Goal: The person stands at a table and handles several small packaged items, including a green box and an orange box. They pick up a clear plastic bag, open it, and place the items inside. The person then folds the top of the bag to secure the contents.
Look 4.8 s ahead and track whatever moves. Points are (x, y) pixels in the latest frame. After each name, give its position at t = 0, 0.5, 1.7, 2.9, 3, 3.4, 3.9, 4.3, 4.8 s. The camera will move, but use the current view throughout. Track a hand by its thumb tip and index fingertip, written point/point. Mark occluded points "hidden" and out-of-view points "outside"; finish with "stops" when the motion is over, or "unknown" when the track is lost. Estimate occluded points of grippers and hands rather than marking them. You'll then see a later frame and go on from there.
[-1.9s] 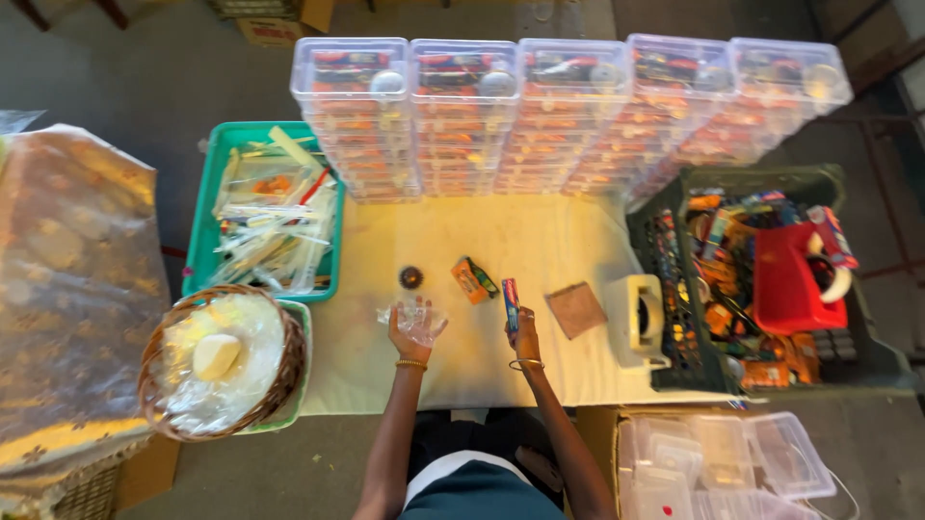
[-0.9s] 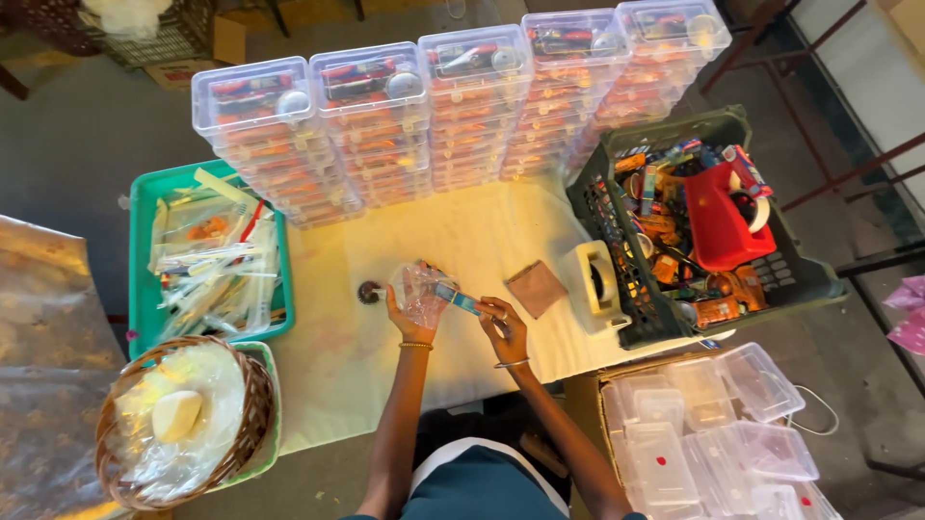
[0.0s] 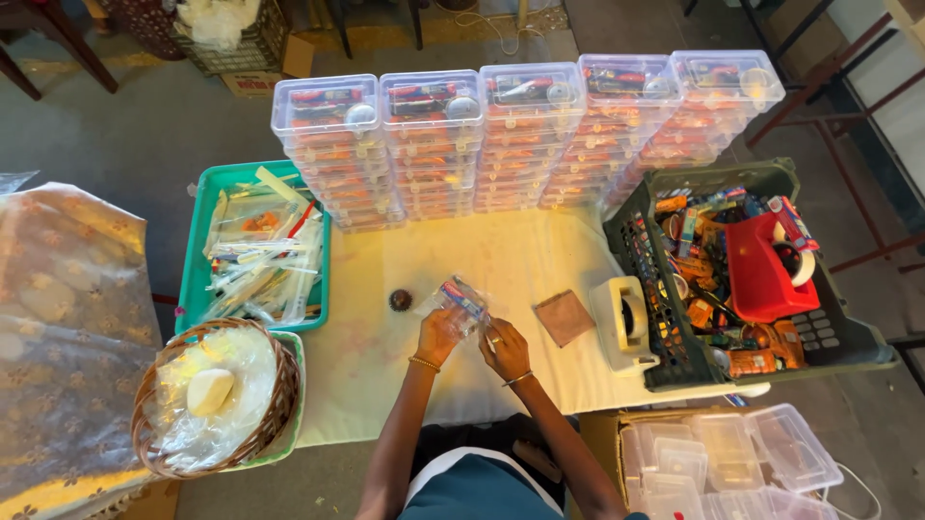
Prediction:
clear plastic bag: (452, 308) (464, 329) (475, 343) (483, 356) (482, 354) (480, 353) (470, 356) stops
red and blue toothpaste box: (465, 300) (474, 306) (487, 316) (484, 324) (483, 324) (479, 326) (475, 335) stops
left hand: (446, 309)/(458, 295) (455, 324)/(459, 300) (438, 336)/(434, 330) (447, 366)/(454, 357) (445, 365)/(451, 357) (444, 369)/(448, 364) (455, 331)/(458, 317) (461, 333)/(462, 323) (463, 340)/(463, 326)
right hand: (484, 334)/(483, 329) (481, 327)/(503, 301) (498, 329)/(511, 319) (497, 333)/(511, 308) (497, 332)/(505, 313) (494, 334)/(501, 318) (486, 345)/(490, 327) stops

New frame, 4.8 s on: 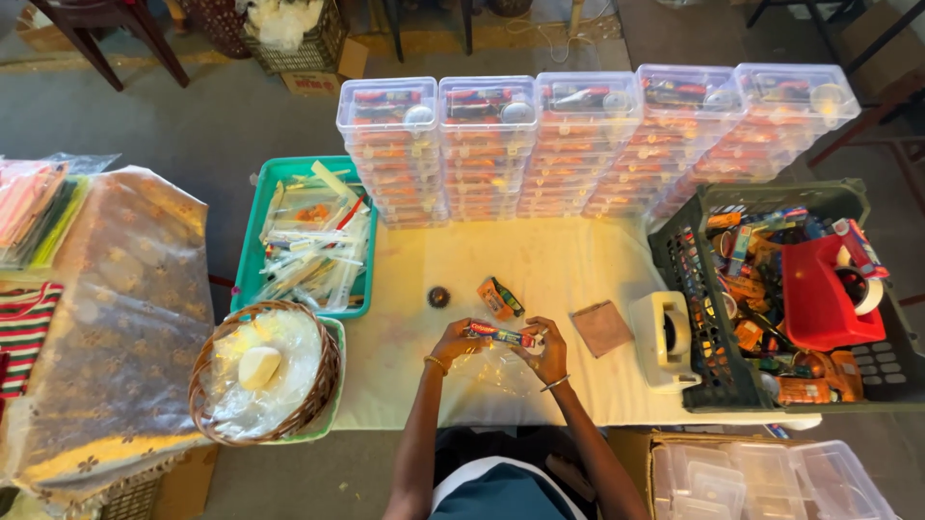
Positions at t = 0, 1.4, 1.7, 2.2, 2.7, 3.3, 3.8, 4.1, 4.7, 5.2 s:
clear plastic bag: (494, 360) (468, 330) (475, 330) (479, 327) (481, 322) (485, 321) (489, 329) (486, 326) (486, 325) (497, 330)
red and blue toothpaste box: (499, 334) (452, 321) (459, 320) (464, 318) (464, 307) (471, 305) (482, 307) (481, 306) (482, 306) (495, 311)
small dark green bottle: (507, 296) (520, 317) (554, 308) (550, 308) (545, 298) (540, 305) (516, 314) (504, 317) (508, 317) (503, 324)
left hand: (488, 340)/(488, 326) (446, 327)/(451, 324) (455, 325)/(459, 320) (457, 324)/(462, 320) (459, 317)/(461, 311) (463, 313)/(464, 307) (473, 319)/(470, 306) (472, 317)/(470, 308) (473, 318)/(471, 311) (484, 327)/(481, 313)
right hand: (511, 345)/(522, 332) (523, 338)/(528, 324) (546, 325)/(549, 312) (561, 304)/(544, 305) (545, 303)/(579, 284) (543, 305)/(555, 299) (532, 308)/(541, 304) (523, 315)/(530, 297) (519, 322)/(522, 308) (523, 318)/(531, 314)

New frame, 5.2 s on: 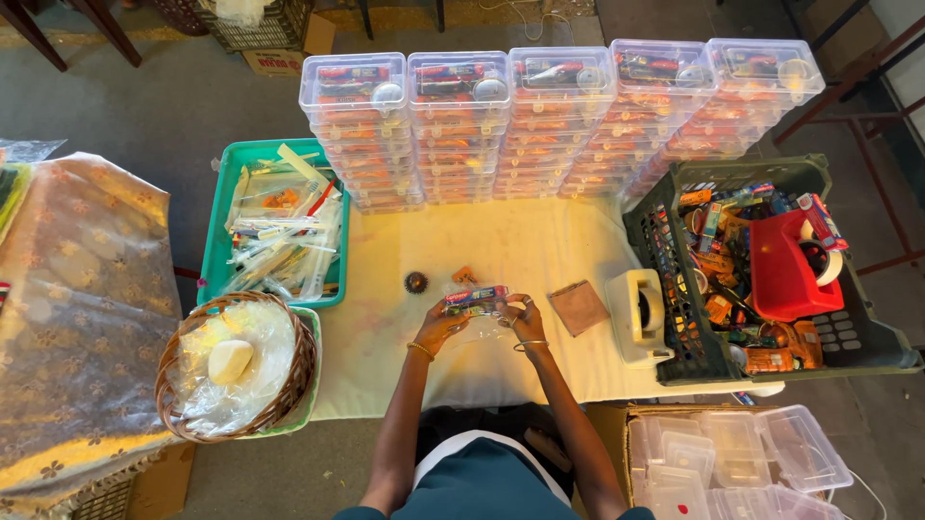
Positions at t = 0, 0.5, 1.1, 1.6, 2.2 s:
red and blue toothpaste box: (476, 296) (473, 299) (472, 299) (474, 301) (478, 318)
small dark green bottle: (483, 309) (473, 311) (475, 311) (480, 315) (481, 329)
left hand: (465, 312)/(462, 298) (461, 315)/(464, 305) (462, 316)/(462, 304) (462, 317)/(462, 305) (466, 338)/(467, 326)
right hand: (503, 302)/(512, 298) (496, 313)/(510, 292) (491, 318)/(504, 289) (486, 333)/(498, 291) (494, 325)/(501, 305)

